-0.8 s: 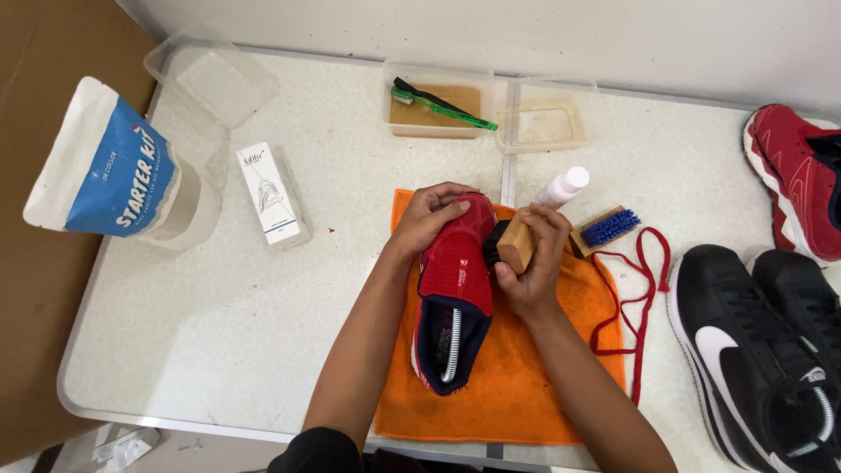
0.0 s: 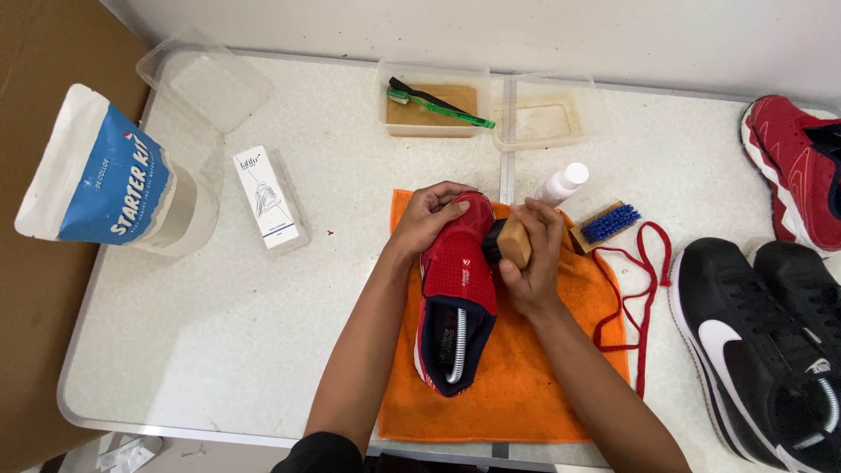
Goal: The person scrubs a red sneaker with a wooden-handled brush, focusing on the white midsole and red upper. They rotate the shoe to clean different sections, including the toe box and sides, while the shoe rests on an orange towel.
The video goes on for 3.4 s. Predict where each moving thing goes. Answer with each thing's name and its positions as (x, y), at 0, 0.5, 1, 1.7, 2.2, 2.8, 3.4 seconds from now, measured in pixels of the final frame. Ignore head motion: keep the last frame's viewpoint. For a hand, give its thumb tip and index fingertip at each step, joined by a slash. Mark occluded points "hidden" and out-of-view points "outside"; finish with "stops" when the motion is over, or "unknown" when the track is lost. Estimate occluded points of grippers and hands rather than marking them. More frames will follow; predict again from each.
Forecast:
red sneaker: (456, 292) (454, 293) (454, 289) (452, 290) (461, 291) (462, 296) (467, 306)
left hand: (470, 202)/(476, 188) (469, 203)/(476, 188) (467, 200)/(475, 187) (466, 199)/(474, 188) (463, 200)/(463, 196) (472, 215)/(454, 210) (435, 211)/(454, 214)
right hand: (500, 270)/(511, 212) (506, 286)/(511, 217) (505, 271)/(513, 210) (506, 254)/(527, 204) (509, 247)/(525, 203) (516, 247)/(526, 203) (517, 265)/(527, 205)

